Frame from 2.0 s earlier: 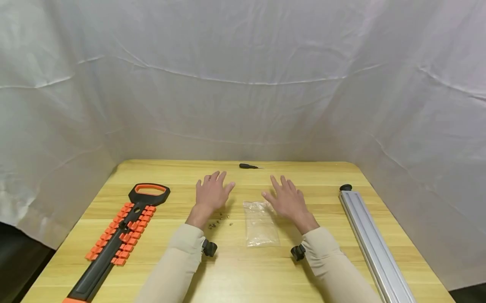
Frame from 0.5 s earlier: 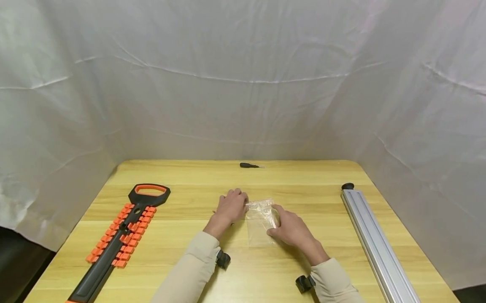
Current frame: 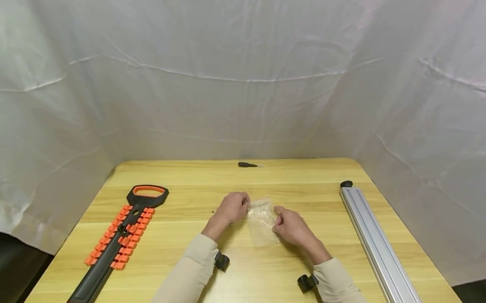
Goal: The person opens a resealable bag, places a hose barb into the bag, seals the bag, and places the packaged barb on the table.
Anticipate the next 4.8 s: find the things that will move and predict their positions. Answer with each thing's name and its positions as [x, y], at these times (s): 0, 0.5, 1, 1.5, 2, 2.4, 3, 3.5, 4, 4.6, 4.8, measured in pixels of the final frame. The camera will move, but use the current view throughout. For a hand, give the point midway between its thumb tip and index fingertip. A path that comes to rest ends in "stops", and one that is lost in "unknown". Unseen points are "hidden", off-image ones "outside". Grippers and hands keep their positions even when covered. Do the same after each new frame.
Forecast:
left hand: [251, 203] [243, 205] [244, 220] [244, 223] [245, 207] [254, 204] [262, 204] [262, 207] [254, 207] [254, 211] [255, 215]
right hand: [276, 217] [280, 216] [281, 206] [273, 204] [265, 214] [265, 219] [264, 210] [266, 211] [269, 214] [269, 212] [266, 213]

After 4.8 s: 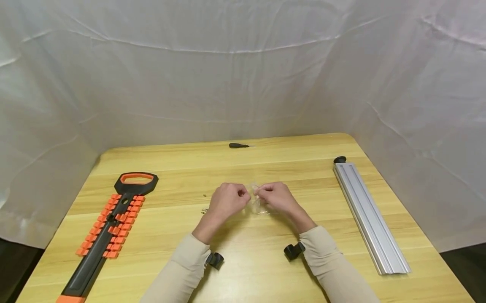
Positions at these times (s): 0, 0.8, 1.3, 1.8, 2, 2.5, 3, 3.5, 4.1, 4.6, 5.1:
tiny metal hose barb: [204, 195] [204, 195] hidden hidden hidden [205, 196] [205, 196] [219, 192] [241, 193] hidden hidden
left hand: [247, 196] [241, 192] [236, 188] [216, 188] [209, 190] [207, 195] [207, 197] [220, 191] [242, 194] [246, 194] [222, 190]

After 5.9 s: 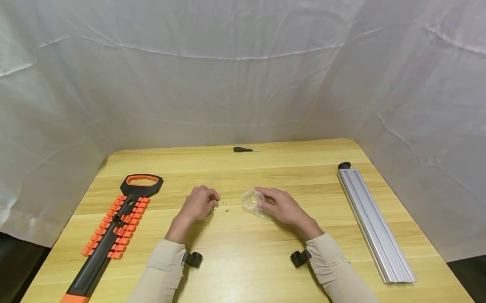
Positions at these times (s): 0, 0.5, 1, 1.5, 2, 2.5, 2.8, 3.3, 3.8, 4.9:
tiny metal hose barb: [217, 200] [217, 201] [215, 197] [223, 195] [239, 196] hidden hidden hidden hidden hidden
left hand: [220, 202] [218, 202] [218, 198] [223, 194] [240, 195] [248, 197] [235, 193] [219, 195] [219, 206] [221, 204]

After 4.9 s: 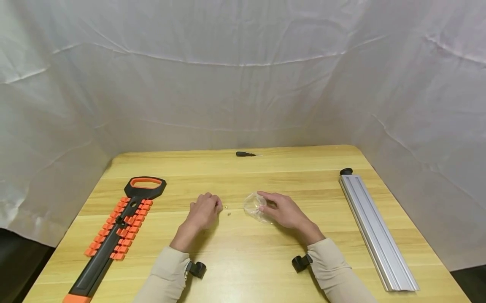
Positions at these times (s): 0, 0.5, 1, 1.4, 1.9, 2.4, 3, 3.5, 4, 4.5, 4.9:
tiny metal hose barb: [220, 209] [236, 202] [247, 201] hidden hidden hidden hidden hidden hidden hidden hidden
tiny metal hose barb: [226, 207] [226, 207] [226, 207] [226, 207] [226, 207] [226, 207] [226, 207] [226, 206] [229, 202] [239, 201] [247, 201]
left hand: [223, 208] [238, 200] [249, 201] [251, 202] [230, 198] [226, 201] [228, 208] [229, 208] [232, 202] [241, 201] [249, 202]

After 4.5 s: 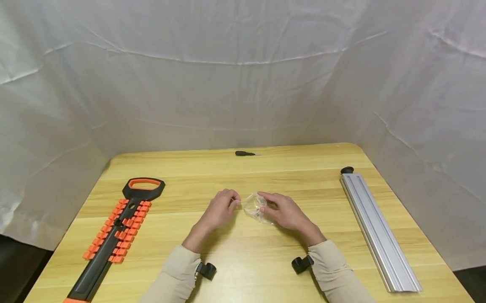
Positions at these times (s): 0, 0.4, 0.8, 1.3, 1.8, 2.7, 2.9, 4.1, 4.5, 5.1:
tiny metal hose barb: hidden hidden hidden hidden hidden [209, 214] [207, 215] [227, 200] [242, 200] hidden
left hand: [241, 202] [248, 203] [251, 203] [229, 201] [216, 209] [212, 214] [209, 215] [229, 200] [245, 200] [250, 203]

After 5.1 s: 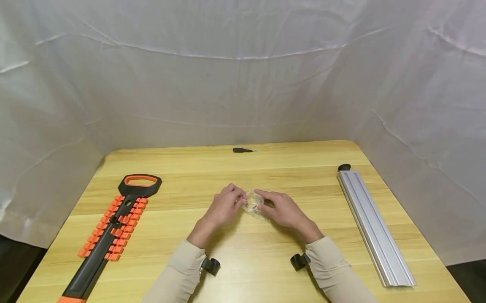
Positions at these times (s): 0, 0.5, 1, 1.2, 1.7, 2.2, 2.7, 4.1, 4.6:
tiny metal hose barb: hidden hidden hidden hidden [209, 210] [210, 209] [221, 201] hidden hidden
left hand: [247, 200] [228, 199] [217, 203] [213, 207] [213, 211] [212, 210] [223, 202] [239, 196] [222, 198]

